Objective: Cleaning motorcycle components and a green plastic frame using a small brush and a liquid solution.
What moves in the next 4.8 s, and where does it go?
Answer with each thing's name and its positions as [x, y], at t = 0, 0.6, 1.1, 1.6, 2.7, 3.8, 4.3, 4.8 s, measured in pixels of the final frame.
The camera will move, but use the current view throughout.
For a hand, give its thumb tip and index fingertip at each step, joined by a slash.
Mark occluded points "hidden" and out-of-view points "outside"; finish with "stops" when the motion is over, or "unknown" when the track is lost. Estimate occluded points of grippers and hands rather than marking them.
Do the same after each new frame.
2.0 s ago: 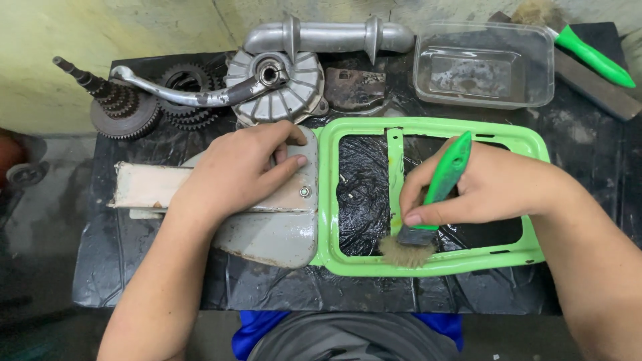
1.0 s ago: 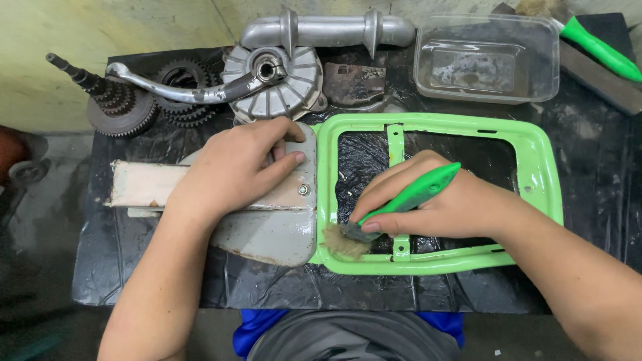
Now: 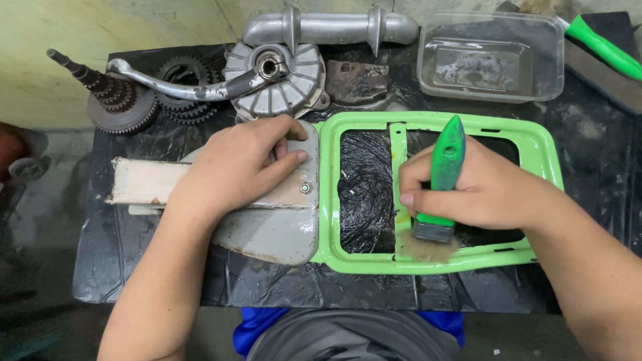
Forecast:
green-handled paintbrush: [441, 191] [450, 195] [453, 194] [449, 195] [447, 88] [422, 158] [437, 144] [434, 154]
right hand: [398, 200]/[435, 213] [416, 224]/[425, 233] [418, 220]/[428, 231] [416, 217]/[437, 227] [425, 133]/[428, 95] [414, 186]/[402, 169] [416, 174]/[411, 163] [415, 184]/[408, 174]

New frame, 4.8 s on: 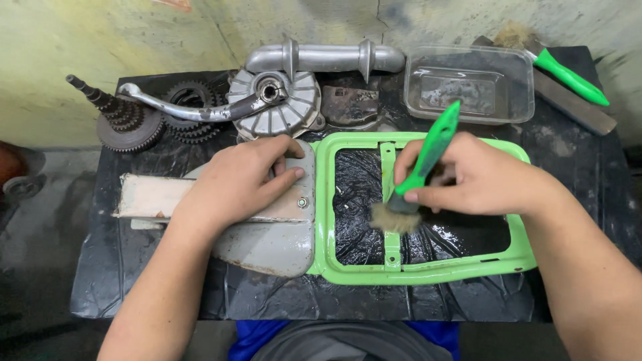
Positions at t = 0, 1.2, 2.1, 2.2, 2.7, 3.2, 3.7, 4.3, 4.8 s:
green-handled paintbrush: [421, 170] [405, 151] [395, 158] [396, 155] [386, 161] [387, 172] [384, 207] [407, 150] [397, 184]
right hand: [405, 199]/[398, 189] [380, 152]/[379, 139] [372, 155]/[369, 141] [373, 147]/[375, 131] [367, 163]/[362, 144] [369, 181]/[362, 165] [370, 223]/[356, 212] [384, 139]/[381, 129] [374, 185]/[372, 191]

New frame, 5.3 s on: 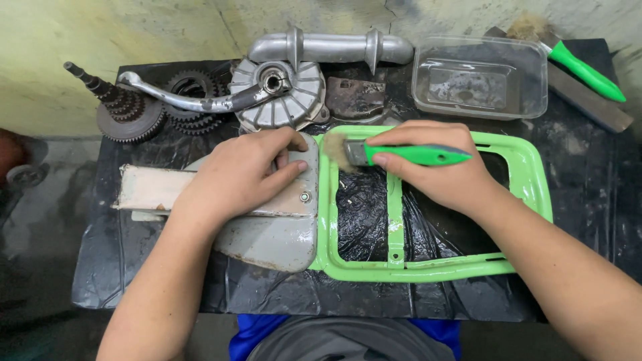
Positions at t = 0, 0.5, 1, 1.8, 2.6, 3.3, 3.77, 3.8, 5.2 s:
green-handled paintbrush: [395, 155] [404, 187] [392, 211] [393, 202] [387, 181] [386, 187] [434, 138] [434, 138] [390, 164]
right hand: [375, 156]/[369, 146] [385, 186]/[380, 194] [369, 222]/[361, 225] [371, 207]/[368, 217] [371, 187]/[362, 179] [370, 191]/[357, 190] [413, 116]/[409, 128] [415, 114]/[410, 128] [377, 177]/[374, 159]

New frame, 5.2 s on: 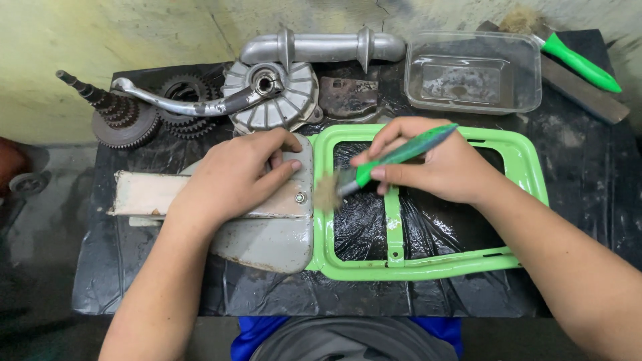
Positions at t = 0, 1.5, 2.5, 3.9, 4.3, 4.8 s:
green-handled paintbrush: [384, 163] [414, 132] [388, 199] [391, 189] [394, 149] [402, 139]
right hand: [371, 177]/[368, 159] [391, 130]/[400, 128] [379, 222]/[365, 213] [381, 206]/[365, 202] [379, 156]/[369, 149] [383, 141]/[387, 133]

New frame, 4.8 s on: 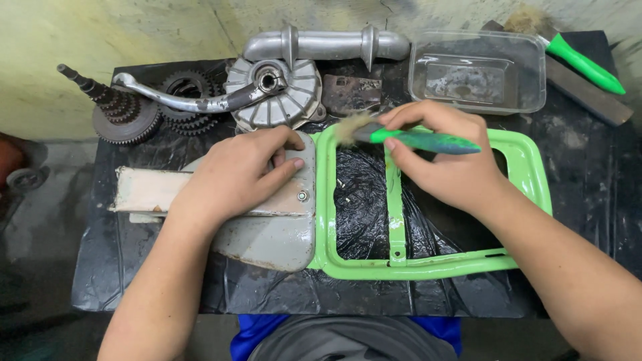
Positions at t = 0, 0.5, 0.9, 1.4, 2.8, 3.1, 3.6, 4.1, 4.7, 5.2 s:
green-handled paintbrush: [405, 137] [391, 220] [396, 147] [446, 136] [408, 138] [449, 132] [419, 142] [446, 114] [419, 214] [418, 177]
right hand: [387, 139]/[390, 131] [387, 241]/[368, 234] [379, 154]/[371, 149] [439, 126]/[439, 131] [388, 136]/[387, 131] [443, 120]/[452, 131] [399, 130]/[401, 129] [422, 108]/[413, 113] [404, 247]/[390, 246] [399, 200]/[393, 204]

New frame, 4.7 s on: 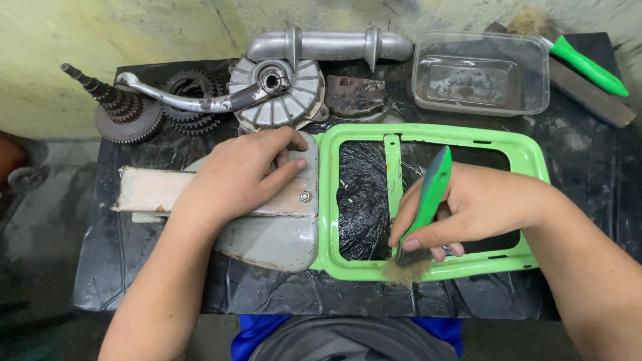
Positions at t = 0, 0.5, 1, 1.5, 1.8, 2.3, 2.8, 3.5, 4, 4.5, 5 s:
green-handled paintbrush: [421, 216] [421, 179] [450, 202] [428, 211] [400, 208] [390, 195] [390, 222] [433, 135] [406, 147] [371, 131] [375, 154]
left hand: [301, 166]/[297, 153] [301, 167]/[297, 153] [300, 167]/[292, 156] [300, 166]/[297, 152] [301, 166]/[294, 154] [301, 165]/[297, 152] [300, 166]/[299, 151] [295, 165]/[302, 149] [296, 164]/[301, 149] [297, 160]/[301, 149] [311, 128]/[304, 133]
right hand: [407, 249]/[393, 248] [402, 202]/[396, 206] [441, 229]/[435, 241] [415, 245]/[398, 242] [378, 242]/[362, 232] [364, 216]/[347, 202] [365, 249]/[345, 239] [402, 118]/[398, 103] [373, 140]/[369, 124] [340, 134]/[335, 124] [335, 163]/[322, 150]

